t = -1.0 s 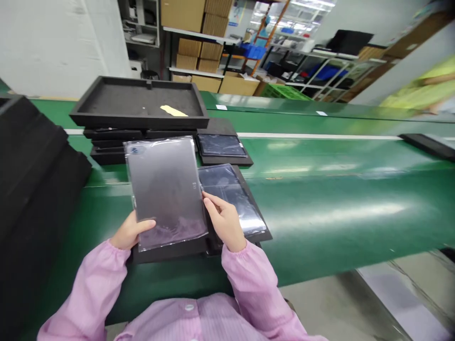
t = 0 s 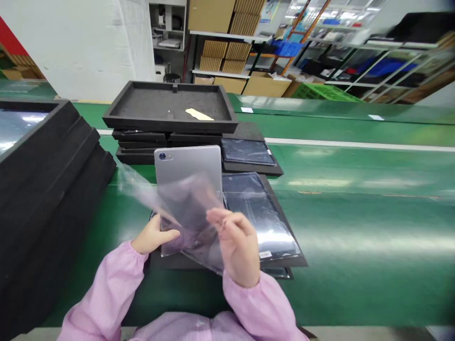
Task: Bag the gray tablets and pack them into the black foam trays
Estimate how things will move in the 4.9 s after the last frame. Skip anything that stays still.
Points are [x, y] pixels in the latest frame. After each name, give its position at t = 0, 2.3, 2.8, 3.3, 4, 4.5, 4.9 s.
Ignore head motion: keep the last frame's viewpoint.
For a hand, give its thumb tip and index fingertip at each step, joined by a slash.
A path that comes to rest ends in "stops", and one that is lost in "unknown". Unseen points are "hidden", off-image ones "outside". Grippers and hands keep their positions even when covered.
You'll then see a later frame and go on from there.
gray tablet: [188, 185] [181, 211] [182, 215] [183, 219] [191, 219] stops
black foam pad with tablet: [259, 218] [287, 221] [351, 197] [328, 179] stops
black foam pad with tablet: hidden [387, 327] [399, 266] [389, 251] [377, 233] stops
clear plastic film with white label: hidden [181, 211] [180, 215] [179, 218] [184, 224] [181, 232] [142, 274]
left hand: [182, 233]/[180, 217] [211, 207]/[202, 187] unknown
right hand: [223, 220]/[221, 226] outside [422, 292]/[408, 288] unknown

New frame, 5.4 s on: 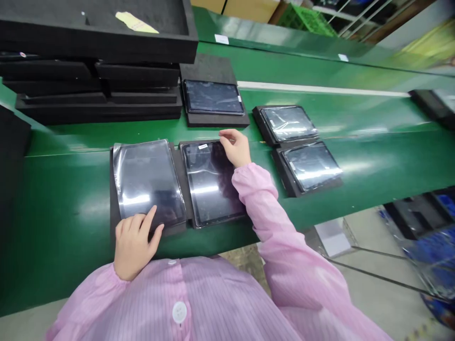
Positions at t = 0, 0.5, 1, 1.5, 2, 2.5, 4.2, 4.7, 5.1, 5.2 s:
gray tablet: [149, 185] [149, 185] [149, 186] [142, 190] [136, 198] [138, 193] [150, 196] [145, 193] [146, 187] [147, 188]
clear plastic film with white label: [147, 183] [145, 188] [146, 185] [142, 190] [132, 198] [136, 193] [149, 197] [145, 193] [145, 187] [146, 188]
left hand: [159, 223]/[155, 208] [182, 217]/[178, 207] [139, 196]/[115, 185] [124, 186]/[124, 189] unknown
right hand: [219, 139]/[216, 135] [210, 151]/[205, 147] [182, 176]/[175, 178] [178, 176]/[169, 172] [166, 247]/[154, 207] [165, 212]/[149, 219] [172, 48]/[161, 34] [134, 30]/[142, 27] stops

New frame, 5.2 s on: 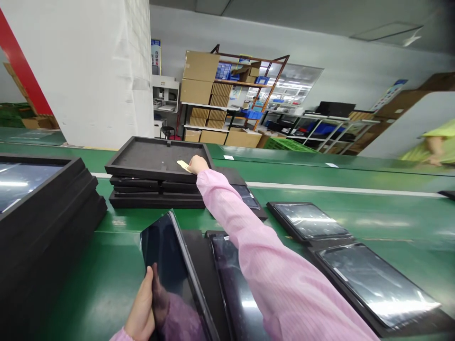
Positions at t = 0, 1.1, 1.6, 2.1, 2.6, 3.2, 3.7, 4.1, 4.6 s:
gray tablet: [176, 279] hidden hidden [176, 289] [177, 285] [175, 280] [187, 231] [151, 142] [138, 155]
clear plastic film with white label: [174, 279] hidden hidden [174, 289] [174, 286] [173, 281] [185, 231] [151, 142] [138, 155]
right hand: [185, 167]/[189, 165] [179, 197]/[179, 203] [203, 296]/[202, 306] [201, 297]/[200, 309] [202, 298]/[203, 310] [205, 281]/[210, 273] [208, 243]/[203, 242] [161, 138]/[159, 141] [148, 152]/[155, 148]

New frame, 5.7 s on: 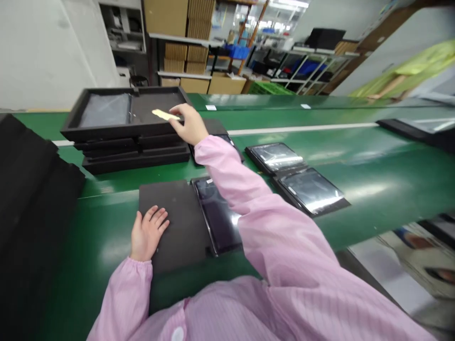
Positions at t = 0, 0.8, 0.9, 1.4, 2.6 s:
left hand: [140, 211]/[155, 208] [195, 252]/[179, 223] [192, 258]/[177, 226] [181, 263]/[171, 232] [176, 266]/[167, 232]
right hand: [171, 122]/[169, 118] [211, 218]/[215, 204] [205, 203]/[208, 190] [204, 193]/[201, 188] [209, 204]/[211, 181]

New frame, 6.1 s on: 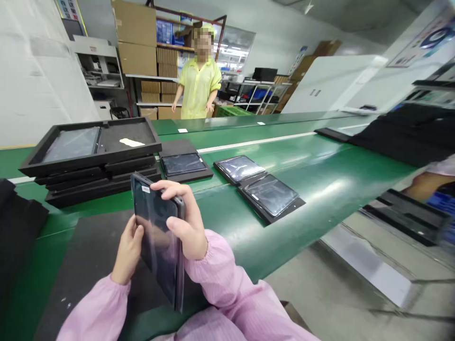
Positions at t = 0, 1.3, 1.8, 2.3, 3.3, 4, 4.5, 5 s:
gray tablet: [158, 237] [163, 240] [171, 255] [154, 249] [147, 230] [154, 246] [166, 250] [147, 231]
left hand: [141, 222]/[143, 216] [139, 192]/[147, 200] [143, 205]/[152, 204] unknown
right hand: [162, 222]/[163, 202] [167, 230]/[151, 199] [163, 247]/[150, 201] [163, 303]/[141, 225] [160, 245]/[142, 223] [174, 258]/[149, 229] [153, 238]/[137, 214] [155, 245]/[141, 219]

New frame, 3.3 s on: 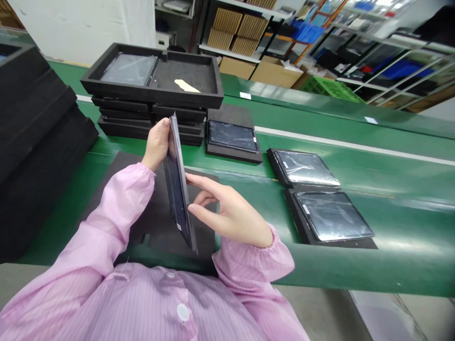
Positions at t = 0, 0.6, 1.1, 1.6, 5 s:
gray tablet: [178, 185] [182, 203] [190, 214] [182, 189] [152, 181]
left hand: [164, 119]/[170, 136] [172, 132]/[178, 145] [164, 144]/[172, 148] [167, 107]/[181, 141] [140, 200]/[146, 186]
right hand: [191, 206]/[179, 177] [201, 225]/[185, 186] [191, 199]/[181, 165] [193, 207]/[183, 172] [184, 155]/[194, 127]

